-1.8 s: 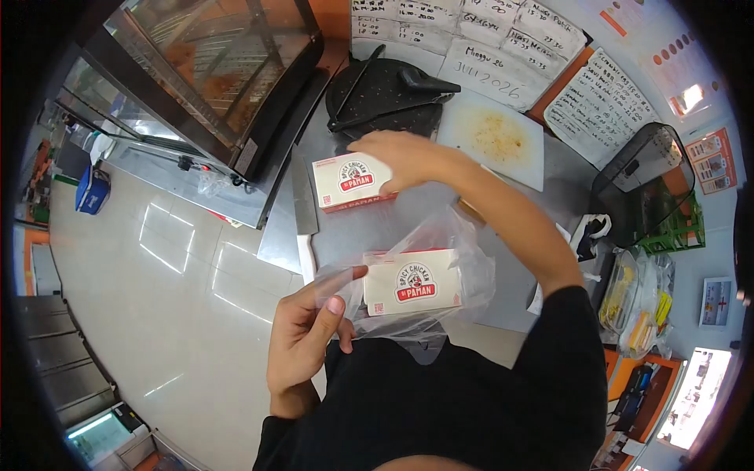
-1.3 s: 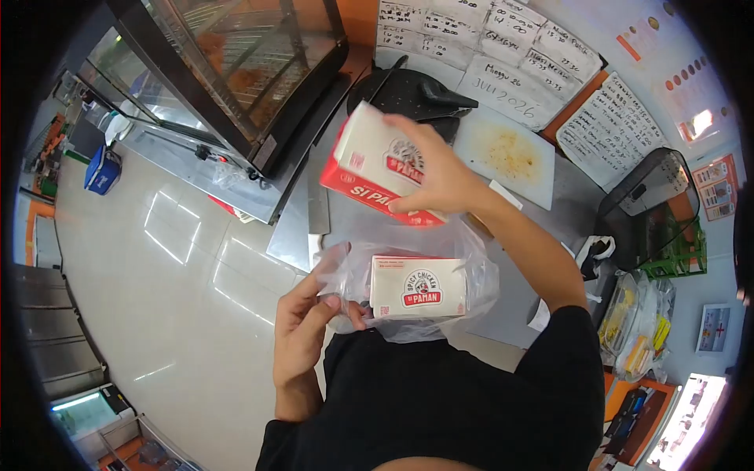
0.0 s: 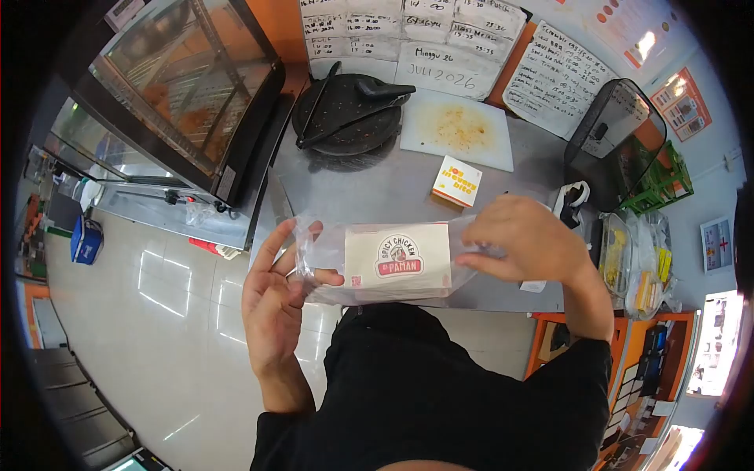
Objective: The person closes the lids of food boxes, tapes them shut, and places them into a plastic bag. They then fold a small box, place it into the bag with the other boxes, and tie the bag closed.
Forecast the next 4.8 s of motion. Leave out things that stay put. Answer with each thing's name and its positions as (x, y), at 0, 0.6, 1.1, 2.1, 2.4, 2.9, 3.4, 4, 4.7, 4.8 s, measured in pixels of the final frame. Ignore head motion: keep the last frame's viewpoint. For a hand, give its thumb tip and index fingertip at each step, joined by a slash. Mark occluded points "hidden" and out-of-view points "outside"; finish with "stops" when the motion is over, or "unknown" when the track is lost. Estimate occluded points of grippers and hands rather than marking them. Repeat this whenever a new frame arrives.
small white box with yellow lettering: (457, 181) (454, 180) (377, 248) (415, 271) stops
small clear plastic bag: (389, 261) (402, 262) (378, 286) (399, 256) (398, 248) (405, 253) (408, 262) (414, 258) (406, 271) (406, 274)
left hand: (294, 295)/(291, 222) (300, 322)/(289, 231) (316, 318)/(287, 223) (340, 296)/(316, 225) (354, 264)/(266, 216) (341, 223)/(342, 210) (421, 284)/(412, 224) (416, 260)/(424, 238) (428, 250)/(425, 247) (431, 250)/(429, 244)
right hand: (463, 257)/(481, 242) (453, 207)/(453, 167) (414, 286)/(355, 203) (485, 252)/(484, 238) (492, 217)/(493, 204) (484, 206)/(466, 209) (427, 251)/(423, 241) (460, 281)/(458, 215) (414, 303)/(389, 229) (398, 297)/(381, 242)

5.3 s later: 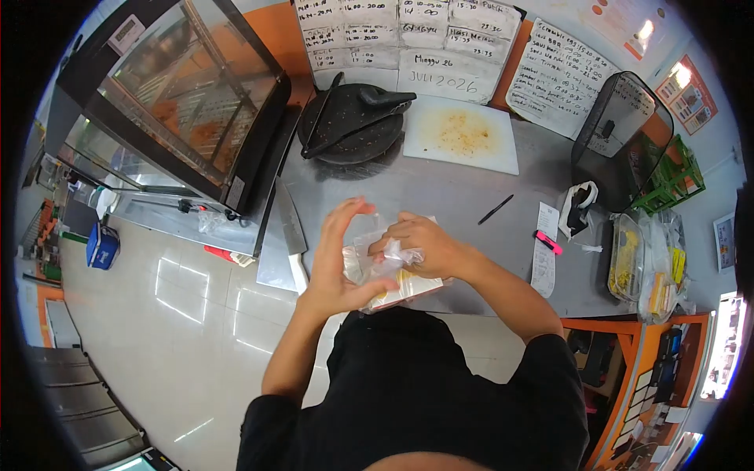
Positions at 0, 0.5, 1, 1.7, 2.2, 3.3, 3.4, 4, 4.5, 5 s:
red and white chicken box: (398, 258) (398, 258) (398, 258) (398, 258) (398, 258) (384, 265) (369, 270) (466, 164) (460, 195) (460, 195)
small white box with yellow lettering: (401, 276) (401, 276) (401, 276) (401, 276) (392, 280) (401, 195) stops
small clear plastic bag: (391, 265) (392, 278) (401, 268) (412, 262) (391, 262) (372, 269) (379, 276) (390, 265) (382, 264) (369, 273)
left hand: (403, 292)/(374, 211) (410, 277)/(416, 241) (412, 260)/(433, 225) (320, 261)/(318, 248) (333, 298)/(332, 258) (335, 310)/(320, 254) (336, 303)/(326, 250) (344, 320)/(335, 264) (332, 316)/(318, 257) (326, 308)/(303, 253)
right hand: (387, 267)/(384, 258) (372, 281)/(376, 253) (470, 196)/(419, 189) (472, 259)/(466, 219) (422, 305)/(356, 266) (401, 295)/(344, 257) (394, 304)/(335, 241) (451, 165)/(488, 118) (421, 156)/(443, 134) (388, 305)/(343, 268)

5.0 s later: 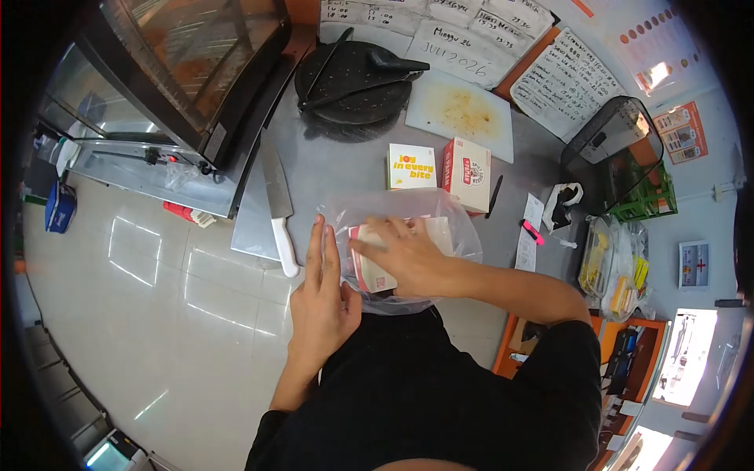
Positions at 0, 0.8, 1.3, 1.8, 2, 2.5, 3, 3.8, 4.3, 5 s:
red and white chicken box: (399, 253) (320, 161) (338, 251) (336, 236) (362, 255) (388, 245) (381, 248) (381, 248) (381, 248) (391, 252)
small white box with yellow lettering: (412, 167) (412, 167) (412, 167) (412, 167) (412, 167) (412, 167) (397, 164) (323, 262) (360, 168) (371, 168)
small clear plastic bag: (401, 250) (366, 260) (403, 208) (367, 243) (351, 256) (363, 255) (370, 252) (355, 265) (365, 261) (380, 253)
left hand: (340, 287)/(325, 221) (309, 299)/(291, 233) (335, 282)/(294, 219) (304, 294)/(269, 226) (293, 292)/(262, 227) (304, 305)/(294, 248) (301, 308)/(288, 245) (297, 307)/(272, 247) (299, 303)/(293, 243) (333, 280)/(335, 223)
right hand: (396, 283)/(352, 240) (316, 189)/(289, 120) (370, 298)/(320, 206) (350, 284)/(323, 208) (373, 286)/(329, 243) (354, 285)/(347, 272) (412, 186)/(382, 137) (350, 297)/(308, 228) (372, 195)/(340, 157) (387, 282)/(344, 249)

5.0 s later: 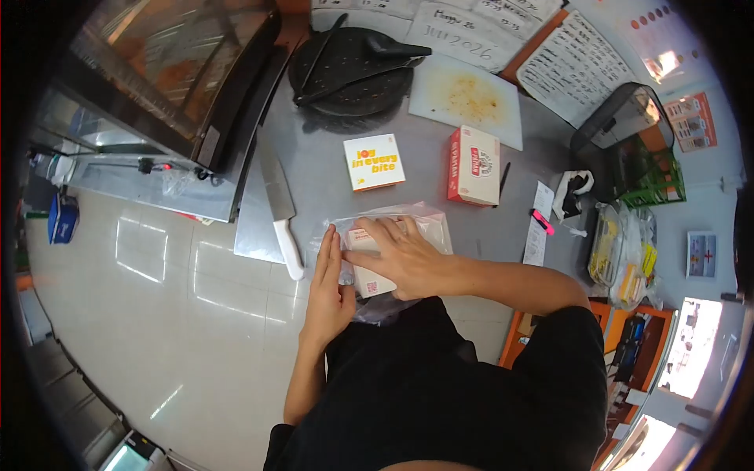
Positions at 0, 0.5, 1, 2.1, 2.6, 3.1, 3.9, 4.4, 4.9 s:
red and white chicken box: (398, 253) (498, 135) (486, 163) (490, 181) (490, 181) (490, 181) hidden hidden hidden
red and white chicken box: (397, 242) (397, 242) (397, 242) (525, 162) (512, 161) (512, 161) hidden hidden hidden
small clear plastic bag: (386, 259) (403, 253) (389, 261) (478, 326) (545, 346) (619, 330) (641, 229) (634, 221) (635, 214)
clear packet of printed paper wrappers: hidden hidden hidden hidden (632, 287) (632, 287) (635, 281) (633, 317) (626, 336)
left hand: (339, 287)/(339, 230) (333, 295)/(343, 236) (328, 312)/(335, 242) (425, 331)/(447, 323) (519, 343)/(516, 344) (604, 331)/(624, 315) (633, 237)/(637, 240) (631, 232)/(630, 225) (630, 221)/(629, 216)
right hand: (396, 286)/(349, 255) (506, 114)/(522, 80) (448, 139)/(473, 109) (511, 164)/(558, 125) (571, 339)/(588, 279) (613, 315)/(618, 304) (637, 292)/(643, 285) (637, 323)/(647, 320) (627, 282)/(632, 277)

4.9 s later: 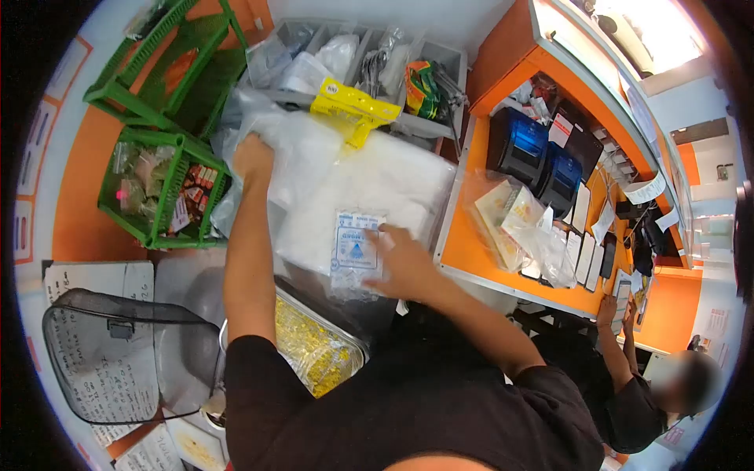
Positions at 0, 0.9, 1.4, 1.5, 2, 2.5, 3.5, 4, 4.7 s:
small clear plastic bag: (245, 135) (237, 162) hidden hidden hidden hidden hidden hidden hidden
large clear plastic bag: hidden hidden hidden hidden (402, 242) (400, 229) (512, 342) (457, 437) outside
plastic packet with blue label: (358, 248) (309, 57) (330, 62) (330, 62) (330, 62) hidden hidden hidden hidden
left hand: (263, 143)/(256, 141) (279, 162)/(263, 147) (302, 170)/(285, 150) (353, 209)/(348, 188) (407, 229)/(399, 217) (399, 246)/(416, 216) (355, 262)/(390, 222) outside/(406, 439) outside
right hand: (371, 280)/(368, 236) (313, 80)/(313, 52) (413, 265)/(415, 250) (404, 243)/(404, 227) (406, 249)/(405, 230) (403, 238)/(407, 235) (595, 411)/(588, 405) (547, 385)/(552, 380) outside

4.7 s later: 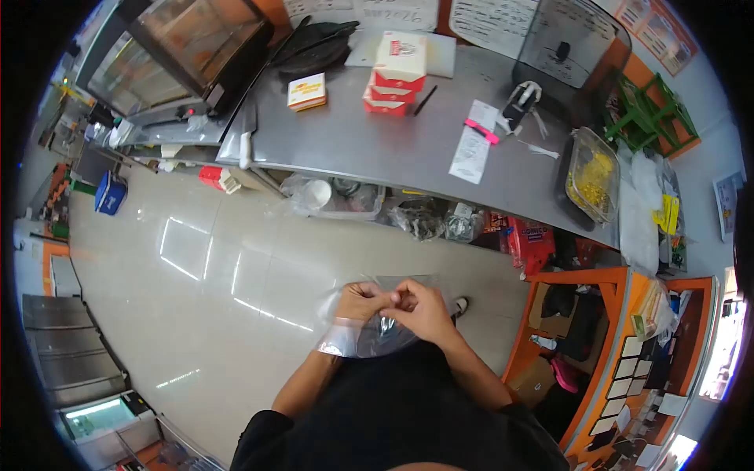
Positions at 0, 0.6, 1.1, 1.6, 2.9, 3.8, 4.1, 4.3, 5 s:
large clear plastic bag: (377, 316) (285, 279) (275, 207) (262, 145) (260, 141) (310, 147) (310, 146) (329, 142) (326, 139)
left hand: (394, 293)/(394, 298) (303, 249)/(306, 252) (281, 184)/(285, 189) (224, 178)/(223, 185) (240, 134)/(247, 118) (254, 150)/(264, 147) (280, 137)/(279, 111) (285, 140)/(287, 114) (279, 136)/(280, 116)
right hand: (385, 312)/(397, 298) (299, 259)/(303, 250) (290, 191)/(295, 185) (318, 109)/(312, 110) (292, 132)/(295, 123) (355, 151)/(357, 142) (343, 161)/(340, 156) (360, 168)/(376, 150) (385, 153)/(382, 144)

